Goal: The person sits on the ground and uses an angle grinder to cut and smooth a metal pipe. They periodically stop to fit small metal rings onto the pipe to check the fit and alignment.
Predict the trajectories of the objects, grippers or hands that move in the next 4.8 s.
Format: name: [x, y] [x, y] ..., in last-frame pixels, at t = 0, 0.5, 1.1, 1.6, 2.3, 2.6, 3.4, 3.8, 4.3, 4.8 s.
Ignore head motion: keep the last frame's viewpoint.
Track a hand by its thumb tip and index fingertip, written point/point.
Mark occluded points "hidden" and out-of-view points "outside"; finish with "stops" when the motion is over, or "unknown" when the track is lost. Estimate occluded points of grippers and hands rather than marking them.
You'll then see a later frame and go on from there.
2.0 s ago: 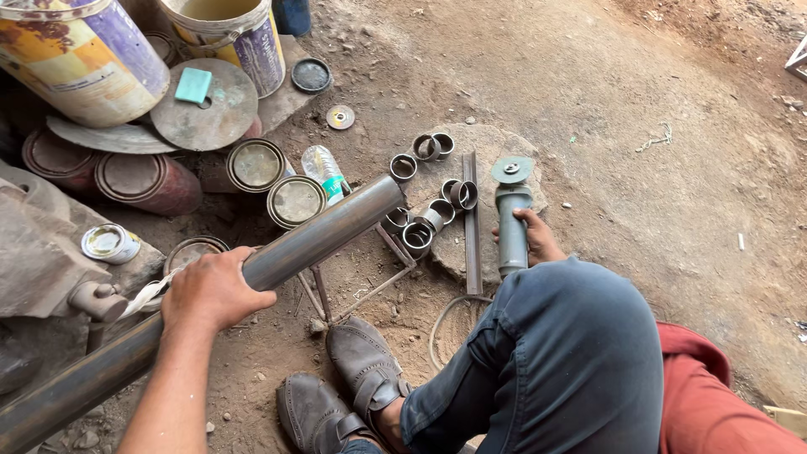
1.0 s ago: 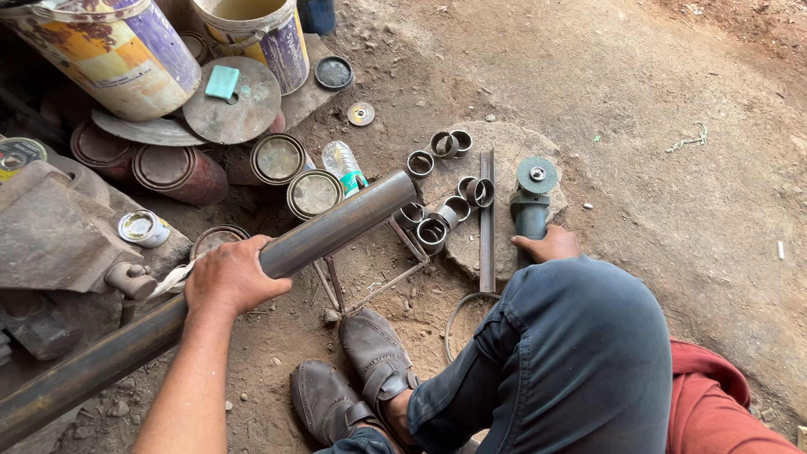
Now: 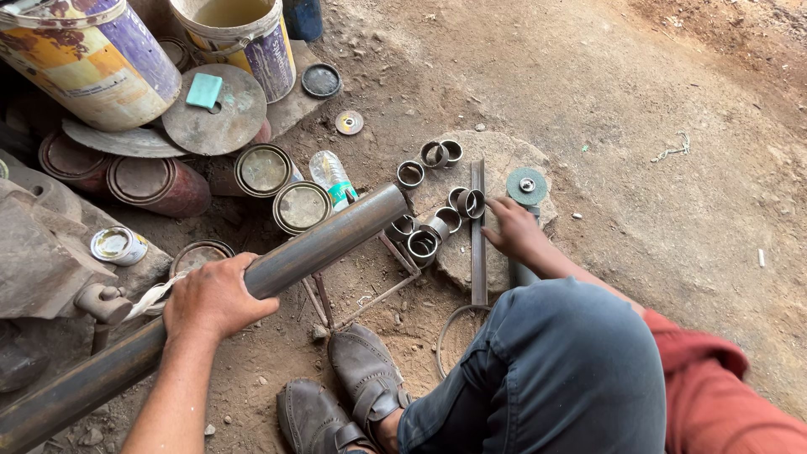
long steel pipe: [198, 318] [191, 324] [191, 325] [193, 325] [167, 347] [167, 342] [164, 344] [161, 343] [170, 341] [167, 341]
short metal ring: [470, 203] [471, 203] [405, 193] [406, 196] [405, 189] [405, 193] [403, 193] [408, 194] [407, 199] [403, 203]
left hand: [275, 306]/[256, 270] [276, 307]/[258, 269] [271, 309]/[256, 261] [274, 309]/[257, 261] [279, 307]/[261, 267] [277, 308]/[258, 273] [279, 308]/[254, 280] [275, 307]/[254, 283] stops
right hand: [483, 230]/[490, 198] [471, 211]/[473, 193] [414, 203]/[398, 168] [415, 205]/[398, 176] [415, 194]/[399, 170] [407, 181]/[392, 176] [404, 168]/[400, 180] [403, 167]/[396, 180] [409, 136]/[369, 142] [393, 126]/[355, 125]

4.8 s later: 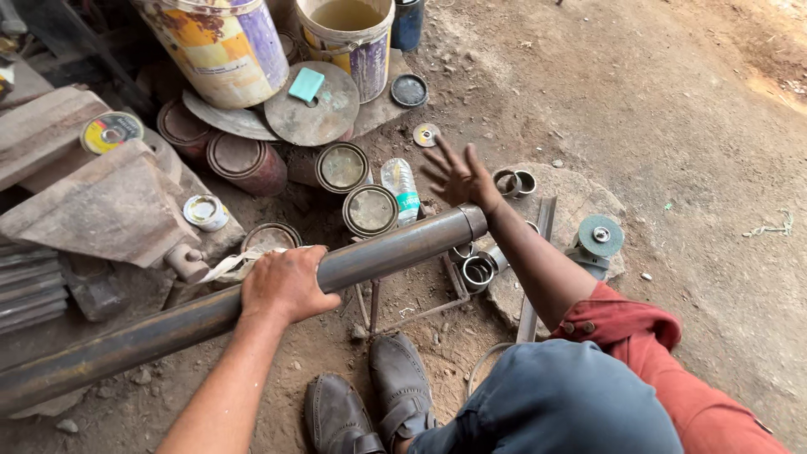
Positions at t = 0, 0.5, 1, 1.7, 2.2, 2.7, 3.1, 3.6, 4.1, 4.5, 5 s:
long steel pipe: [237, 306] [236, 309] [242, 313] [313, 275] [328, 274] [324, 277] [324, 280] stops
short metal ring: [474, 221] [472, 217] [470, 222] [452, 227] [440, 235] [435, 240] stops
angle iron bar: [536, 274] [536, 274] [536, 274] [551, 275] [537, 264] [511, 259] [517, 252] [520, 257] [509, 262] [507, 263] [505, 271]
left hand: [333, 300]/[316, 272] [335, 298]/[320, 271] [337, 302]/[327, 256] [323, 302]/[311, 253] [316, 308]/[301, 257] [311, 312]/[297, 263] [313, 311]/[302, 262] stops
right hand: [476, 142]/[436, 135] [510, 151]/[468, 142] [496, 187]/[483, 190] [554, 291]/[555, 273] [517, 298]/[523, 269] [502, 306]/[493, 277] [509, 299]/[500, 269] [503, 306]/[503, 270] [502, 309]/[493, 279] [499, 314]/[492, 284] [494, 308]/[486, 281]

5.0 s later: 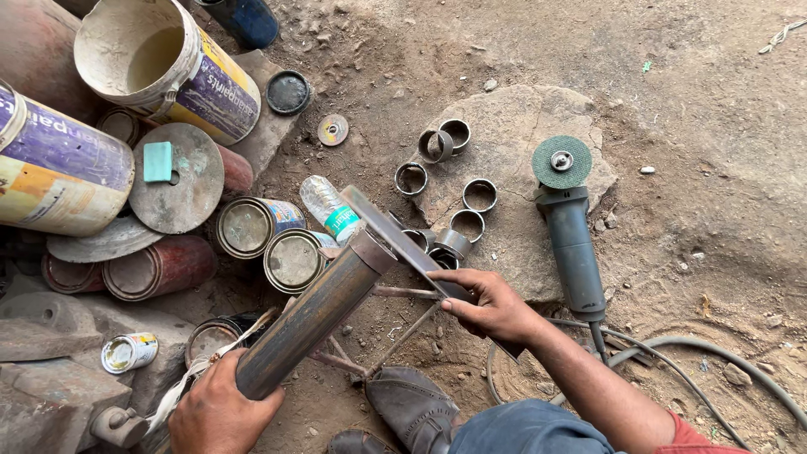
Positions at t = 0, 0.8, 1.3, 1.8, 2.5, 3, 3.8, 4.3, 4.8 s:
long steel pipe: [272, 359] [270, 361] [270, 358] [279, 355] [274, 351] [274, 353] [274, 353] [265, 359] [215, 395]
short metal ring: [375, 251] [372, 251] [374, 249] [376, 250] [373, 247] [374, 245] [375, 243] [370, 242] [363, 234]
angle iron bar: [430, 270] [440, 261] [428, 257] [420, 262] [419, 259] [430, 255] [471, 234] [502, 212] [485, 228]
left hand: [278, 393]/[239, 350] [276, 393]/[237, 350] [266, 403]/[270, 370] [291, 371]/[253, 331] [289, 384]/[275, 351] [291, 384]/[276, 340] [291, 384]/[274, 332] [292, 381]/[278, 335] [287, 352]/[256, 315]
right hand: [444, 306]/[428, 276] [449, 301]/[436, 267] [446, 305]/[430, 270] [441, 307]/[425, 275] [440, 305]/[424, 267] [443, 295]/[427, 263] [472, 275]/[473, 232] [495, 258]/[503, 233] [516, 267]/[520, 252]

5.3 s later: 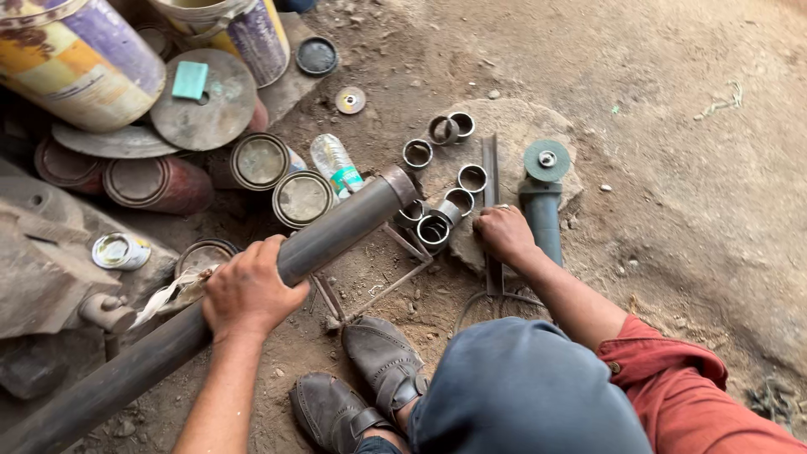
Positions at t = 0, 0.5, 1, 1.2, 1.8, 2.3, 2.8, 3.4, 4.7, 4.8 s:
long steel pipe: [208, 322] [196, 331] [174, 340] [173, 339] [181, 337] [179, 340] [172, 348] [167, 345] stops
left hand: [303, 283]/[277, 240] [307, 279]/[282, 238] [287, 286]/[270, 248] [289, 284]/[264, 254] [289, 281]/[268, 257] [289, 278]/[269, 256] [297, 279]/[274, 257] [267, 264]/[264, 236] [286, 280]/[268, 237] [281, 276]/[269, 238]
right hand: [481, 232]/[483, 233] [496, 183]/[493, 173] [406, 154]/[402, 146] [400, 156]/[392, 157] [368, 170]/[374, 168] [368, 172]/[374, 168] [372, 166]/[377, 167] [374, 163]/[378, 163] stops

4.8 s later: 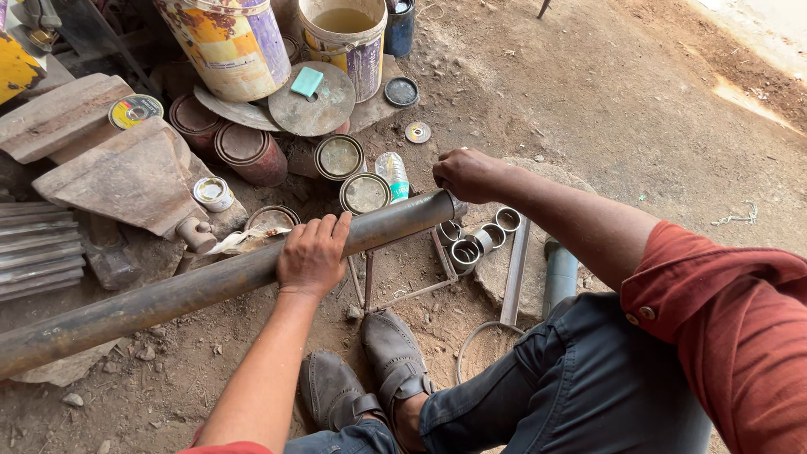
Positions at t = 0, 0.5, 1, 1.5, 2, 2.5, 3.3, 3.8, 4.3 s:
left hand: [337, 253]/[342, 216] [334, 253]/[333, 236] [340, 262]/[333, 233] [332, 250]/[334, 233] [331, 242]/[336, 222] [333, 255]/[328, 236] [337, 259]/[334, 233] [330, 245]/[331, 231] [337, 245]/[338, 219]

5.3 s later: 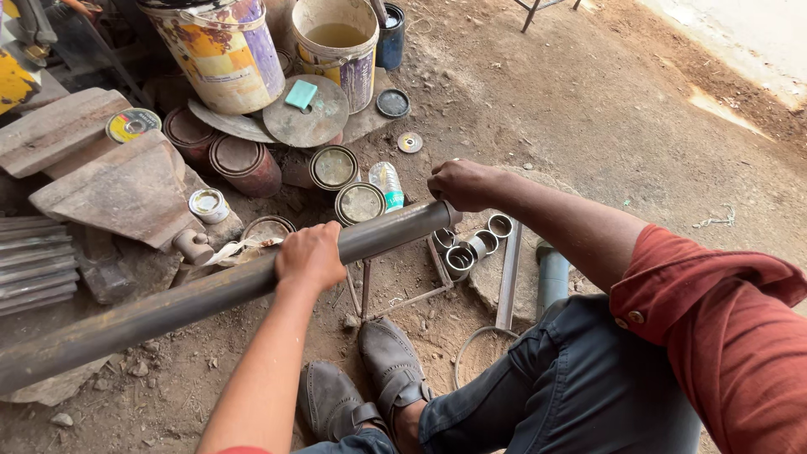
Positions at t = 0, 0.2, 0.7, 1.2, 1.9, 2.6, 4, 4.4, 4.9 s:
left hand: [332, 264]/[331, 245] [333, 263]/[331, 242] [334, 263]/[330, 244] [337, 262]/[334, 234] [337, 258]/[340, 232] [334, 257]/[335, 234] [333, 256]/[333, 226] [335, 273]/[328, 245] [335, 265]/[334, 244]

